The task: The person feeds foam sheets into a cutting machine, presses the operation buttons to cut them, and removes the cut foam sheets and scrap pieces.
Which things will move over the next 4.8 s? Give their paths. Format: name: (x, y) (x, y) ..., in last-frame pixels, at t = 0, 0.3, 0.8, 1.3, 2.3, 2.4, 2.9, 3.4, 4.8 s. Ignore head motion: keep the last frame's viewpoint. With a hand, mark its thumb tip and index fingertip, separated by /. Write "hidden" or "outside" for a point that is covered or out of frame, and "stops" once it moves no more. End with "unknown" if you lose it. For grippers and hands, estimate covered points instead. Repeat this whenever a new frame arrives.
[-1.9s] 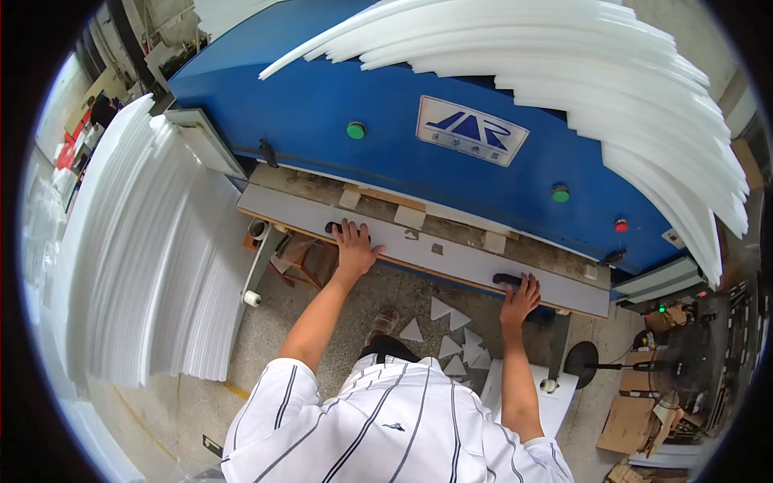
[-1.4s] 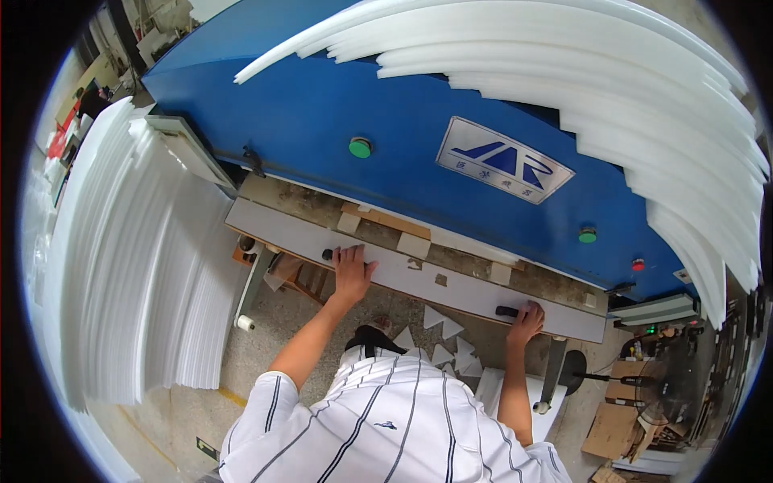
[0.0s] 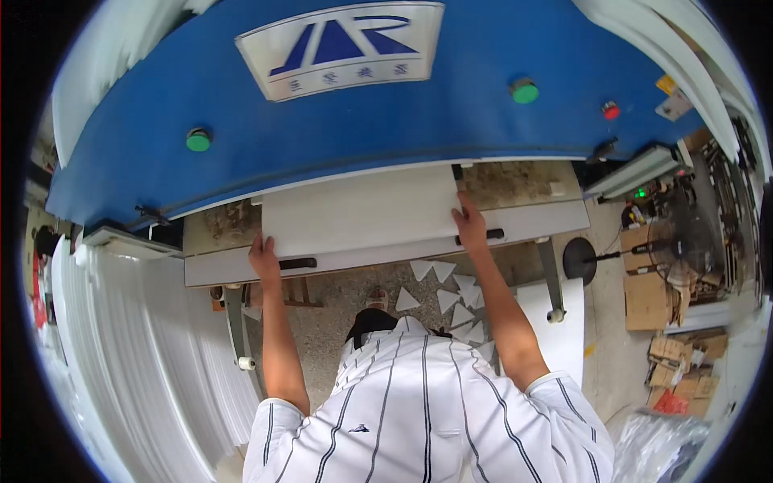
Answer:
left hand: (268, 235)/(261, 228) (273, 242)/(265, 236) (275, 241)/(268, 235) (221, 127)/(166, 124) (293, 254)/(261, 239) (290, 263)/(262, 248) (328, 303)/(295, 286) (297, 283)/(261, 267) (259, 222)/(265, 214)
right hand: (454, 210)/(459, 193) (455, 217)/(460, 201) (458, 216)/(464, 202) (519, 88)/(570, 72) (513, 239)/(537, 226) (516, 243)/(537, 228) (527, 240)/(542, 222) (528, 238)/(543, 218) (453, 203)/(463, 178)

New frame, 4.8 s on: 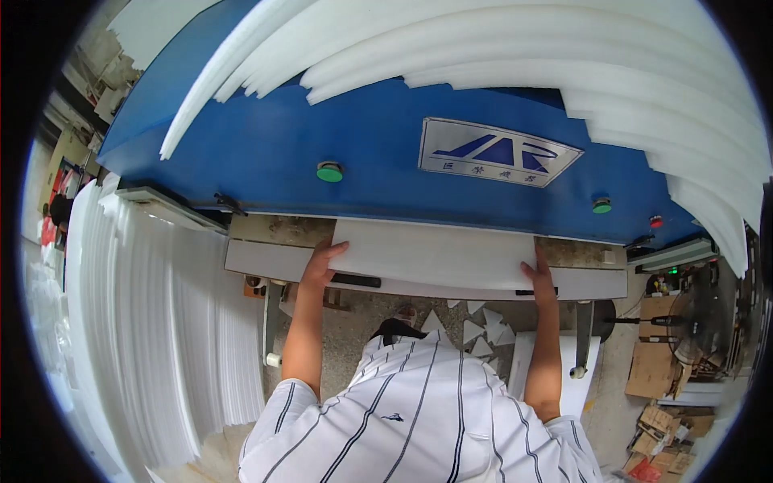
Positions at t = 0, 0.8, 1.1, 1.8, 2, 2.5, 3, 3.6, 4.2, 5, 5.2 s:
white foam sheets with triangular cuts: (432, 256) (433, 253) (438, 278) (444, 280) (441, 278) (438, 279) (438, 279) (438, 279) (438, 279) (438, 279) (432, 282)
left hand: (346, 242)/(349, 233) (338, 211)/(342, 203) (350, 256)/(350, 238) (354, 268)/(354, 248) (353, 268)/(354, 249) (359, 175)/(308, 148) (373, 163)/(313, 136) (353, 304)/(324, 279) (342, 356)/(324, 329) (292, 251)/(291, 243) (337, 252)/(320, 253)
right hand: (523, 265)/(534, 242) (531, 233)/(530, 222) (518, 276)/(520, 265) (527, 274)/(523, 271) (525, 268)/(518, 261) (610, 215)/(644, 198) (601, 198)/(632, 183) (562, 308)/(583, 297) (571, 307)/(587, 294) (573, 301)/(585, 291) (577, 293)/(585, 285)

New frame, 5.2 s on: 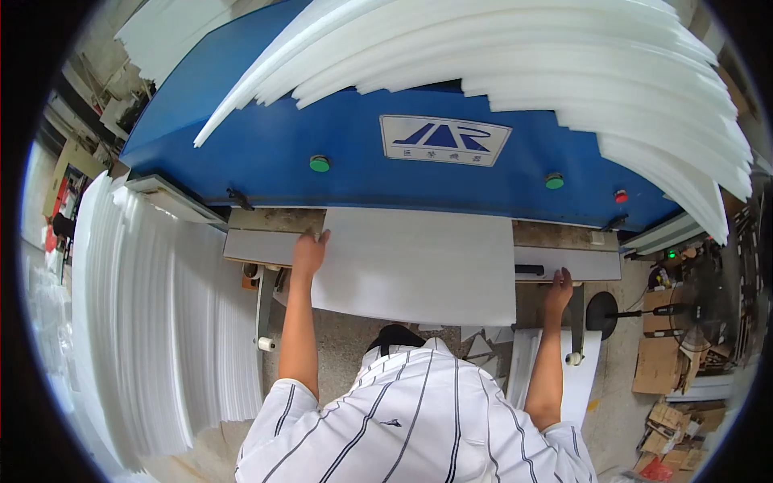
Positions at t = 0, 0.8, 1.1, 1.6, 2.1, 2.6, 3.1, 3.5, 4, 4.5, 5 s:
white foam sheets with triangular cuts: (417, 266) (419, 270) (421, 269) (423, 268) (422, 266) (409, 282) (419, 285) stops
left hand: (329, 234)/(316, 236) (343, 246)/(346, 237) (343, 247)/(345, 234) (344, 212)/(343, 201) (347, 210)/(347, 198) (342, 259)/(340, 238) (352, 269)/(351, 246) (345, 260)/(340, 239) (338, 149)/(292, 137) (394, 257)/(368, 237) (491, 370)/(493, 340)
right hand: (555, 273)/(563, 266) (495, 251)/(502, 240) (495, 252)/(500, 241) (497, 234)/(508, 226) (509, 217)/(503, 209) (496, 258)/(485, 254) (503, 264)/(496, 259) (510, 263)/(511, 252) (543, 172)/(579, 155) (557, 291)/(582, 282) (512, 444)/(512, 444)

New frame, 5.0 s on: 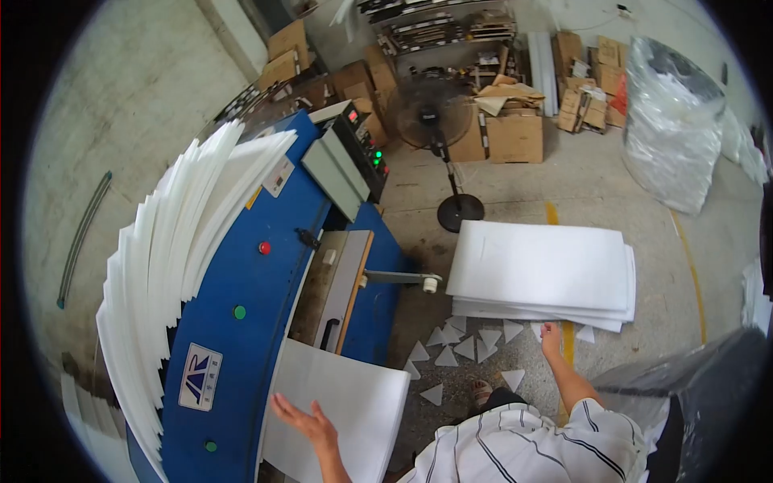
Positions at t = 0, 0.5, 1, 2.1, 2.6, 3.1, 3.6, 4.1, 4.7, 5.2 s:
white foam sheets with triangular cuts: (335, 417) (335, 417) (335, 417) (335, 417) (339, 418) (341, 416) (342, 412) (352, 387) (445, 346) (587, 305)
left hand: (314, 402)/(278, 396) outside outside outside (290, 471)/(284, 475) (269, 459)/(275, 460) (229, 437)/(233, 430) (242, 442)/(245, 435) (326, 455)/(329, 445) (485, 360)/(486, 350)
right hand: (540, 327)/(542, 325) (530, 416)/(531, 416) (511, 405)/(513, 403) (460, 397)/(455, 389) (392, 393)/(391, 386) (380, 403)/(383, 389) (362, 402)/(367, 390) (356, 354)/(361, 342) (594, 203)/(583, 183) (757, 210)/(759, 195)

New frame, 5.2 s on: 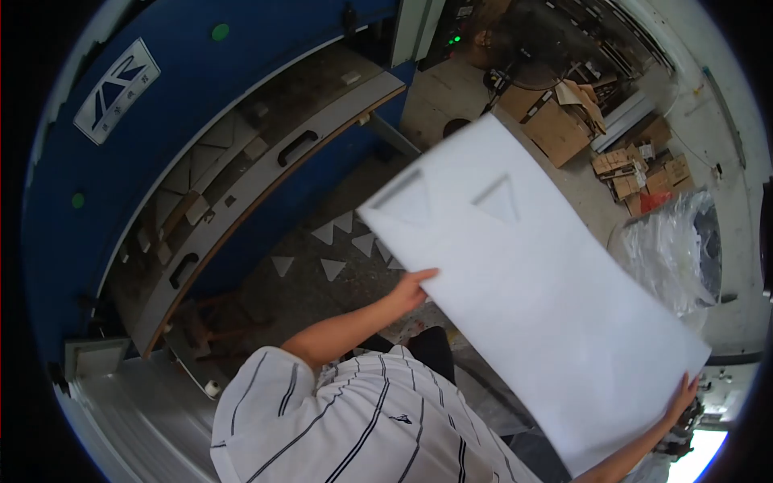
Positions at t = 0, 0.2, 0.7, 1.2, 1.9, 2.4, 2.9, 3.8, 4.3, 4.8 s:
white foam sheets with triangular cuts: (543, 296) (575, 306) (550, 243) (423, 211) stops
left hand: (434, 270)/(436, 261) (491, 258)/(487, 256) (454, 242)/(440, 240) (375, 336)/(371, 341) (290, 321)/(284, 319) unknown
right hand: (688, 374)/(695, 370) (692, 376)/(699, 375) (631, 277)/(637, 278) (598, 241)/(608, 238) (518, 54)/(519, 30) unknown

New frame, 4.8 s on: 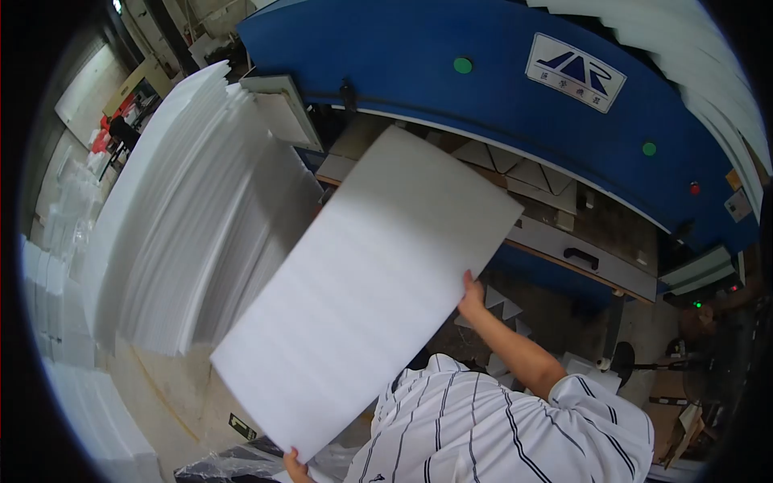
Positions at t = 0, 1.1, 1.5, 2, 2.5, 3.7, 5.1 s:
bunch of plain white foam sheets: (368, 284) (468, 233) (476, 240) (501, 179) (512, 174) (521, 123) (521, 123)
left hand: (294, 443)/(291, 435) (341, 277)/(340, 275) (360, 311)/(360, 300) (419, 167)/(415, 160) (447, 144)/(446, 143) (471, 79)/(447, 55) (467, 215)/(446, 186)
right hand: (466, 268)/(461, 266) (530, 318)/(532, 309) (545, 339)/(548, 330) (571, 213)/(576, 206) (576, 205)/(582, 195) (628, 171)/(651, 169) (584, 249)/(593, 242)

